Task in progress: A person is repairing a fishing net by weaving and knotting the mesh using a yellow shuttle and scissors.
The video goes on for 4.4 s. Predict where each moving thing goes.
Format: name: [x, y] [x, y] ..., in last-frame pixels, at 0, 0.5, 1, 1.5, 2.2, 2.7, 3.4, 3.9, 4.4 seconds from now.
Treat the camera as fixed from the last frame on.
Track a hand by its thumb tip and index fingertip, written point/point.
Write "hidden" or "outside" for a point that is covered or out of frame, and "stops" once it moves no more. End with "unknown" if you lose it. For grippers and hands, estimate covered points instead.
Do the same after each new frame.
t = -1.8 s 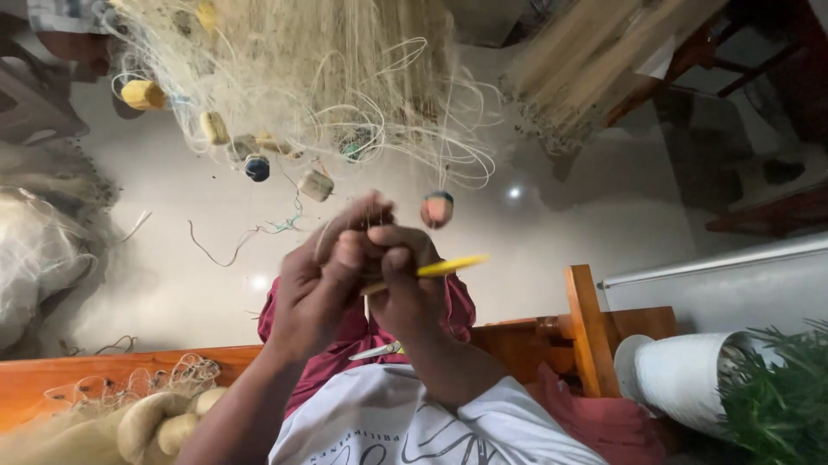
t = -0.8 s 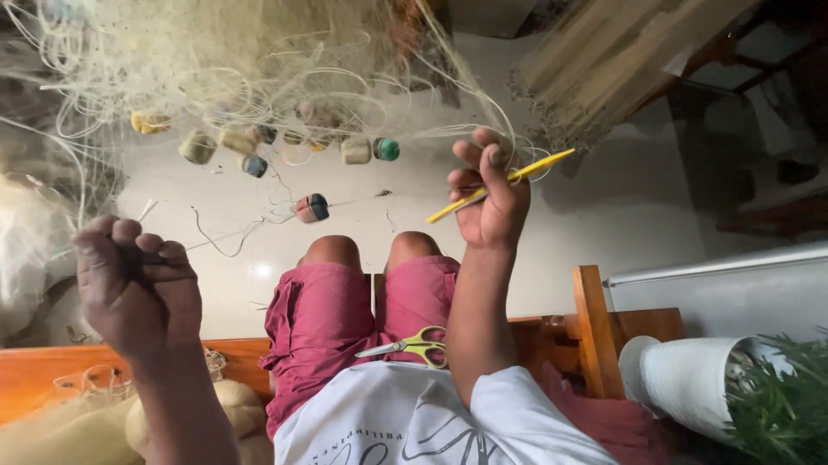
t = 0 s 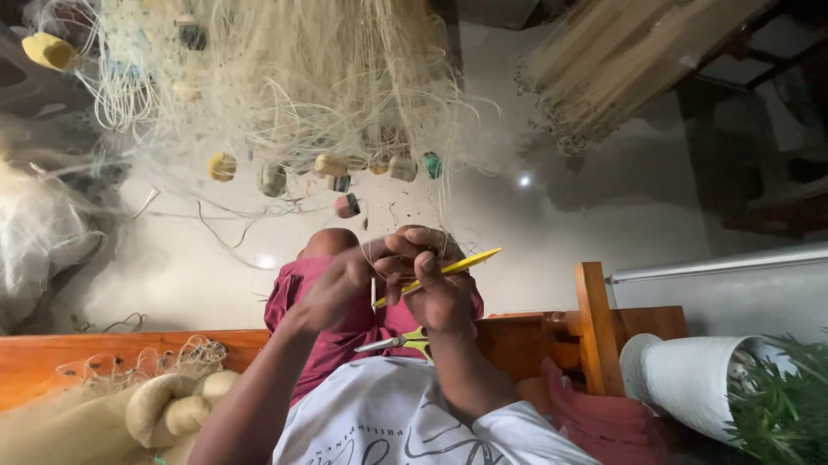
yellow netting shuttle: [440, 273] [452, 237] [445, 230] [405, 246] [375, 155] [611, 148] [569, 218] [451, 268] [372, 166]
fishing net with floats: [291, 84] [308, 68] [280, 52] [255, 56] [213, 67] [212, 61] [314, 63] [310, 66] [252, 60]
left hand: [368, 263]/[408, 241] [285, 197]/[305, 168] [257, 177]/[282, 153] [366, 250]/[370, 179] [208, 275]/[261, 249] [58, 266]/[92, 223] [121, 212]/[147, 205] [326, 269]/[391, 245] [224, 277]/[246, 221]
right hand: [425, 254]/[412, 235] [465, 208]/[455, 197] [446, 202]/[440, 195] [386, 225]/[378, 214] [396, 111]/[327, 150] [648, 109]/[632, 60] [579, 185]/[552, 176] [430, 248]/[395, 233] [417, 136]/[316, 98]

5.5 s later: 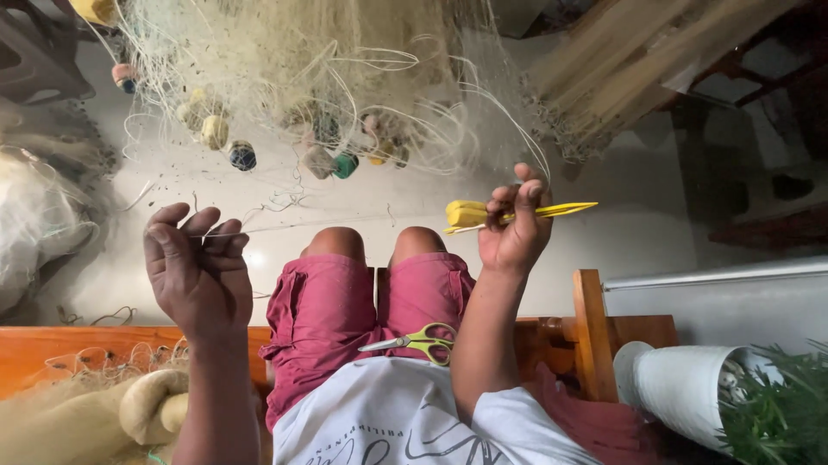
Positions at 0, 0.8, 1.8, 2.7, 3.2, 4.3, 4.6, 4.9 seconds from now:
yellow netting shuttle: [523, 216] [547, 248] [392, 50] [599, 192] [566, 227] [411, 99] [465, 112] [491, 158]
fishing net with floats: [310, 78] [323, 64] [216, 47] [307, 62] [353, 81] [289, 45] [295, 43] [302, 52]
left hand: [160, 230]/[183, 214] [275, 233]/[302, 212] outside/[44, 215] [168, 214]/[174, 214] [169, 183]/[169, 178] [183, 212]/[210, 153] [140, 212]/[157, 160] [178, 200]/[199, 167]
right hand: [531, 183]/[525, 173] [545, 221]/[528, 199] outside [615, 151]/[598, 140] [568, 193]/[552, 188] [488, 47]/outside [506, 59]/[491, 23] [507, 120]/[510, 89]

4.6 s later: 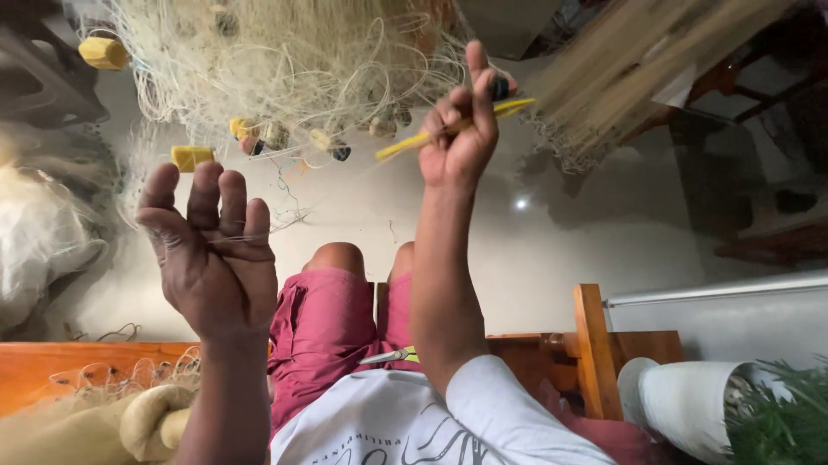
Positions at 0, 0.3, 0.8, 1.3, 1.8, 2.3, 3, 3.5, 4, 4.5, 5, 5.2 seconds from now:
yellow netting shuttle: [453, 128] [479, 171] [491, 226] [510, 229] [503, 227] [489, 235] [515, 376] [501, 334] [483, 279] [476, 262] [469, 260] [468, 260]
green-handled scissors: [404, 354] [404, 354] [404, 354] [404, 354] [404, 354] [404, 354] [423, 348] [488, 279] [465, 251] [451, 230] [444, 228] [441, 228]
fishing net with floats: [291, 67] [298, 75] [294, 101] [313, 98] [317, 92] [307, 93] [330, 88] [352, 87] [335, 89] [296, 79] [283, 81] [291, 86]
left hand: [144, 222]/[162, 175] [180, 212]/[202, 181] [227, 231]/[260, 208] [253, 231]/[296, 219] [237, 224]/[279, 210] [349, 225]/[368, 204] [367, 214]/[385, 215] [352, 226]/[367, 230] [352, 234]/[367, 239] [344, 234]/[361, 238] stops
right hand: [489, 79]/[475, 46] [493, 134]/[495, 105] [508, 188]/[504, 168] [524, 190]/[542, 163] [509, 189]/[533, 159] [475, 203]/[467, 203] [446, 367]/[440, 338] [486, 303]/[489, 276] [450, 263]/[473, 230] [445, 244]/[462, 213] [438, 243]/[451, 208] [438, 242]/[447, 207]

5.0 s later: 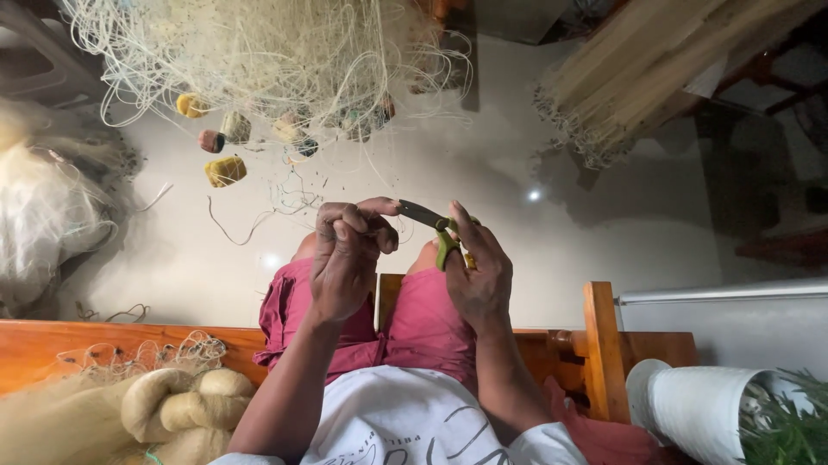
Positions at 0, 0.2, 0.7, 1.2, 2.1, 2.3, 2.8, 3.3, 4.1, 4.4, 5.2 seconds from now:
yellow netting shuttle: [470, 261] [468, 261] [467, 262] [474, 263] [453, 253] [450, 255] [449, 255] [452, 248] [457, 233] [445, 240] [577, 226]
green-handled scissors: [444, 226] [440, 226] [441, 232] [447, 231] [421, 224] [417, 227] [416, 227] [405, 345] [399, 360] stops
fishing net with floats: [272, 65] [280, 70] [310, 79] [328, 80] [282, 83] [268, 87] [268, 90] [314, 70] [334, 59] [315, 66] [298, 101]
left hand: [335, 226]/[352, 232] [336, 230]/[355, 236] [340, 229]/[358, 236] [341, 228]/[359, 235] [308, 241]/[327, 241] [310, 241]/[327, 241] [321, 243]/[340, 246] [272, 234]/[290, 237] [418, 278]/[381, 239] [418, 273]/[387, 255] [373, 253]/[333, 255]
right hand: [437, 241]/[452, 205] [438, 240]/[448, 204] [434, 247]/[449, 209] [436, 246]/[450, 209] [420, 237]/[429, 203] [419, 239]/[426, 204] [421, 239]/[424, 206] [430, 357]/[411, 332] [462, 252]/[430, 231] [476, 231]/[441, 197] [628, 221]/[588, 195]

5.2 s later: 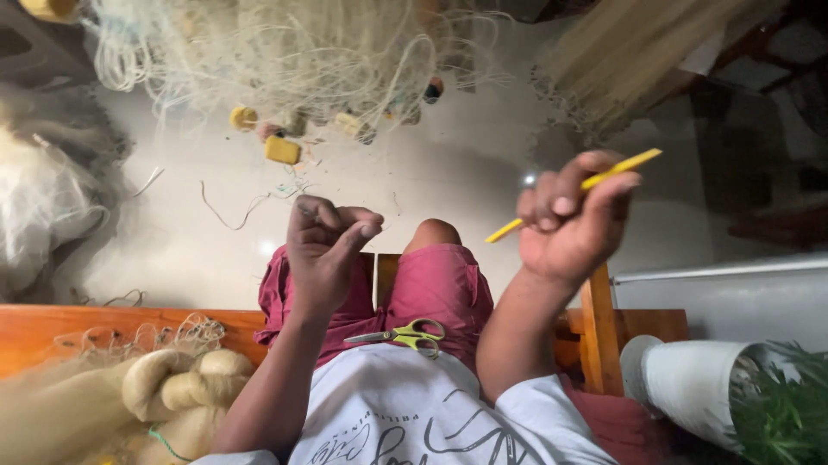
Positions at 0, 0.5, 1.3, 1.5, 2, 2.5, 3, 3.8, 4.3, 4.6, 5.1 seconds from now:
yellow netting shuttle: [578, 190] [607, 208] [601, 216] [595, 216] [599, 222] [618, 229] [513, 227] [433, 177] [422, 172] [439, 175] [428, 185]
fishing net with floats: [291, 62] [314, 70] [298, 64] [285, 64] [255, 73] [268, 71] [298, 68] [325, 63] [298, 67] [276, 69] [288, 75]
left hand: [371, 223]/[331, 225] [361, 219]/[326, 218] [334, 206]/[299, 210] [326, 207]/[293, 214] [315, 214]/[281, 219] [310, 213]/[276, 220] [353, 214]/[316, 219] [357, 206]/[339, 208] [346, 189]/[353, 180] [322, 186]/[336, 189] [357, 195]/[340, 209]
right hand: [631, 182]/[590, 158] [663, 206]/[617, 186] [649, 212]/[607, 197] [643, 212]/[603, 198] [646, 217]/[607, 203] [669, 229]/[630, 209] [493, 220]/[492, 210] [386, 169]/[385, 165] [378, 169]/[374, 163] [395, 174]/[392, 172] [386, 189]/[385, 185]

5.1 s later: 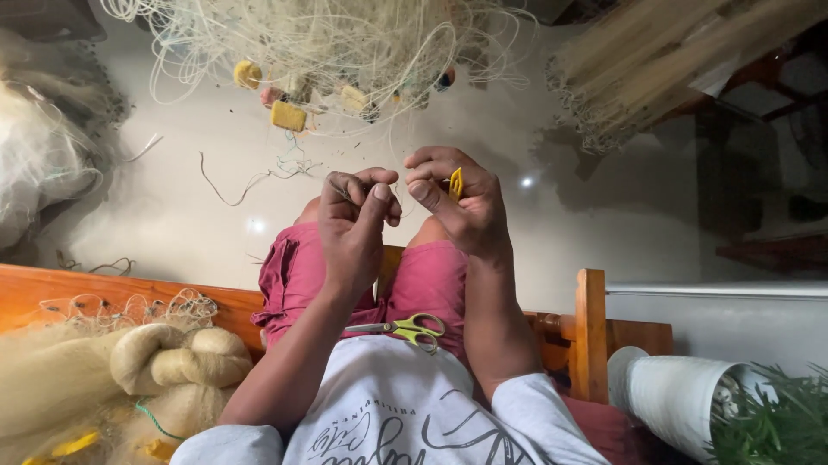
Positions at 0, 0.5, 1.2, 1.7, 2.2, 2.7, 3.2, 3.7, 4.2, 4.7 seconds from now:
yellow netting shuttle: [455, 185] [449, 191] [443, 191] [436, 199] [396, 179] [400, 176] [397, 280] [428, 187] [522, 259] [405, 234]
fishing net with floats: [323, 57] [355, 71] [349, 78] [321, 74] [308, 67] [340, 70] [363, 62] [364, 62] [349, 67] [338, 73]
left hand: [380, 189]/[361, 201] [388, 196]/[359, 209] [389, 206]/[362, 218] [376, 194]/[349, 215] [368, 191]/[337, 210] [387, 191]/[355, 210] [391, 177]/[358, 192] [399, 186]/[362, 201] [385, 179]/[355, 195] [395, 192]/[360, 205]
right hand: [413, 186]/[412, 181] [404, 196]/[405, 193] [404, 198]/[403, 202] [390, 202]/[388, 190] [399, 178]/[392, 166] [382, 190]/[396, 147] [400, 291]/[386, 277] [432, 200]/[444, 172] [532, 273]/[508, 262] [390, 235]/[389, 257]

